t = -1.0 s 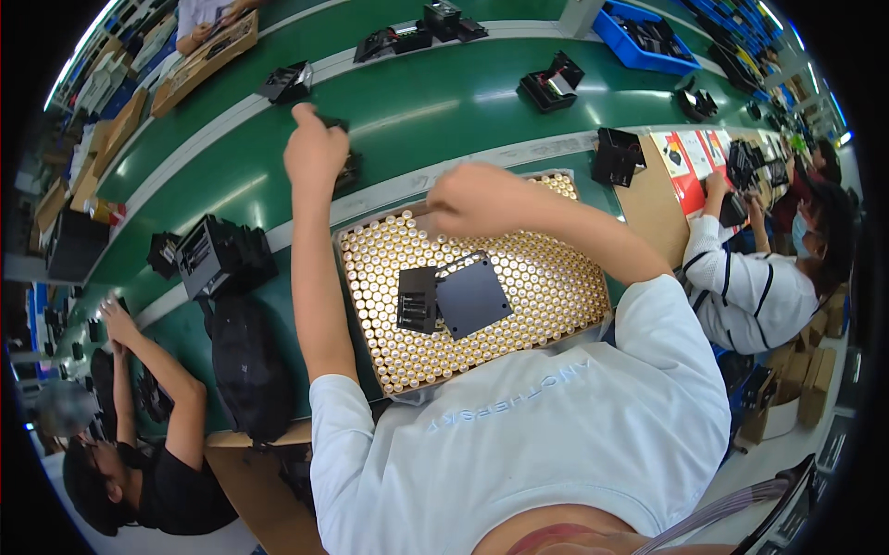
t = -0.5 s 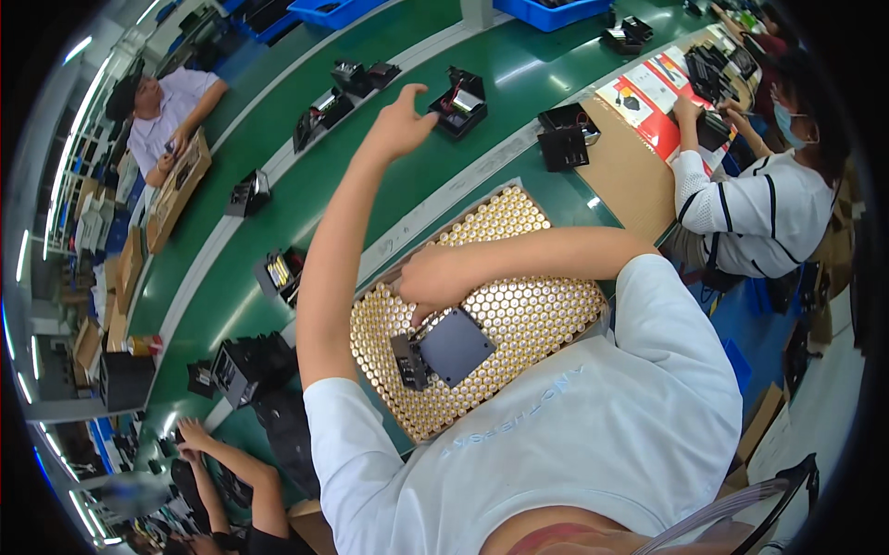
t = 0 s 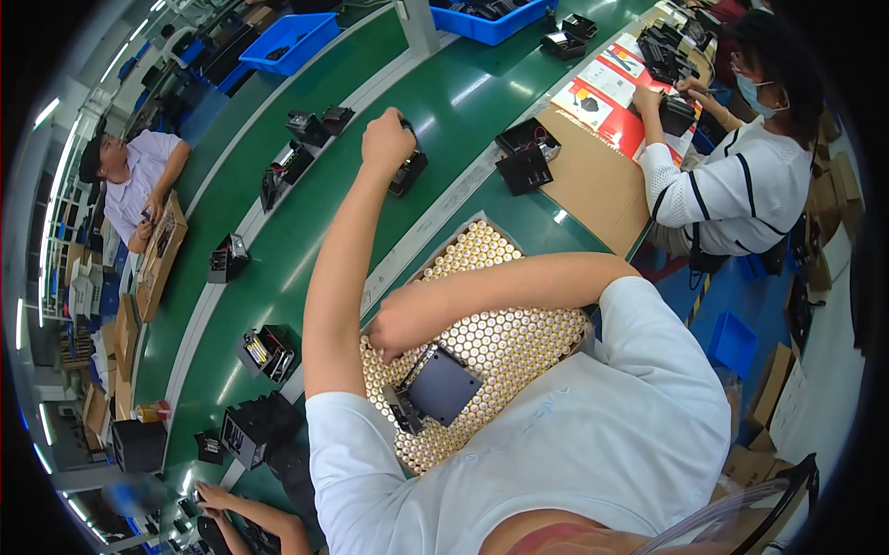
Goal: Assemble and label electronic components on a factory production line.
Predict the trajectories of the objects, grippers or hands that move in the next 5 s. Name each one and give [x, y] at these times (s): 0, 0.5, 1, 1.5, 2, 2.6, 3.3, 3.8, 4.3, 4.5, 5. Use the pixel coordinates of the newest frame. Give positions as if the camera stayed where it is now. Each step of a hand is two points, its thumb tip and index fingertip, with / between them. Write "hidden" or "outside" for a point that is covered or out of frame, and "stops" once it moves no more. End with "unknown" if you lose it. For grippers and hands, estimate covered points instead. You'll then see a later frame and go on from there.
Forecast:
black plastic housing with wired battery holder: [406, 166] [378, 180] [367, 208] [354, 222] [339, 238] [322, 257] [226, 423] stops
black plastic housing with wired battery holder: [432, 388] [432, 388] [432, 388] [432, 388] [432, 388] [432, 388] [432, 388] [408, 386] [297, 241] [321, 218] [336, 216]
handful of gold batteries: hidden [397, 156] [385, 178] [363, 182] [379, 186] [368, 208] hidden hidden hidden hidden hidden
handful of gold batteries: hidden hidden hidden hidden hidden hidden hidden [354, 337] [305, 303] [308, 270] [314, 247]
left hand: [407, 135]/[393, 130] [359, 151]/[363, 146] [341, 165]/[342, 163] [345, 178]/[332, 171] [347, 197]/[319, 180] [339, 217]/[301, 194] [355, 371]/[355, 339] [379, 392]/[371, 360] [285, 214]/[270, 194] [297, 187]/[295, 176] [318, 174]/[316, 172]
right hand: [389, 356]/[392, 339] [364, 148]/[386, 143] [353, 180]/[372, 170] [328, 172]/[341, 151] [337, 183]/[380, 184] [327, 202]/[360, 214] [407, 314]/[410, 305] [368, 280]/[379, 266] [318, 182]/[336, 181] [310, 191]/[329, 186] [327, 186]/[342, 183]

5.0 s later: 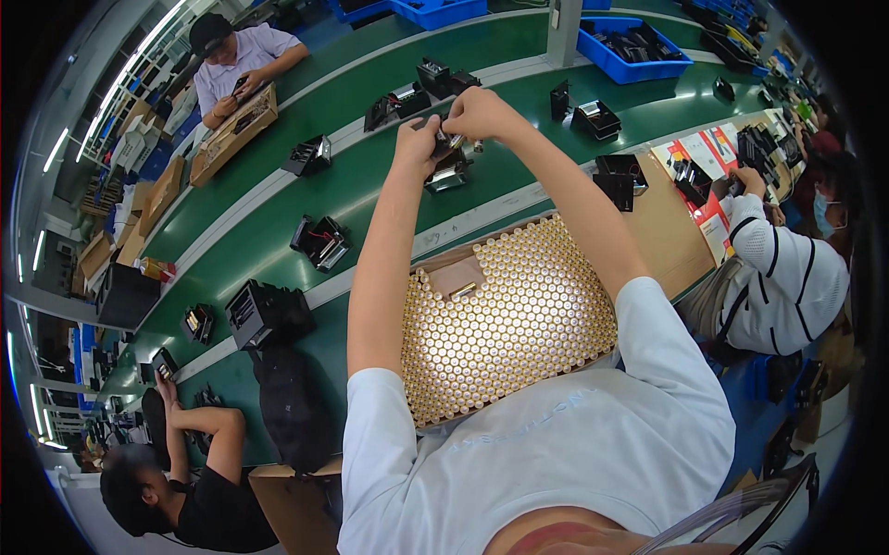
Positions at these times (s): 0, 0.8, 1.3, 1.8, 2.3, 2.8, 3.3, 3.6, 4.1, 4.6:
black plastic housing with wired battery holder: [443, 157] [427, 167] [400, 175] [376, 196] [354, 209] stops
black plastic housing with wired battery holder: [588, 117] [588, 117] [588, 117] [588, 117] [588, 117] [588, 117] [520, 147] [482, 156] [395, 203] [355, 216]
handful of gold batteries: [465, 143] [408, 156] [399, 161] [382, 185] [358, 201] stops
handful of gold batteries: hidden hidden hidden hidden hidden hidden hidden [422, 295] [427, 194] [428, 195]
left hand: [435, 119]/[432, 117] [425, 143]/[417, 141] [418, 161]/[391, 146] [375, 176]/[352, 163] [397, 162]/[380, 136] [443, 121]/[441, 116] [429, 157]/[432, 142] [410, 169]/[405, 157] [388, 170]/[404, 168] [389, 171]/[400, 170]
right hand: [445, 129]/[458, 133] [426, 122]/[432, 123] [413, 136]/[421, 140] [416, 198]/[424, 197] [436, 313]/[452, 297] [422, 316]/[435, 298] [421, 316]/[434, 303] [414, 282]/[432, 277] [399, 172]/[422, 175] [400, 184]/[422, 184]

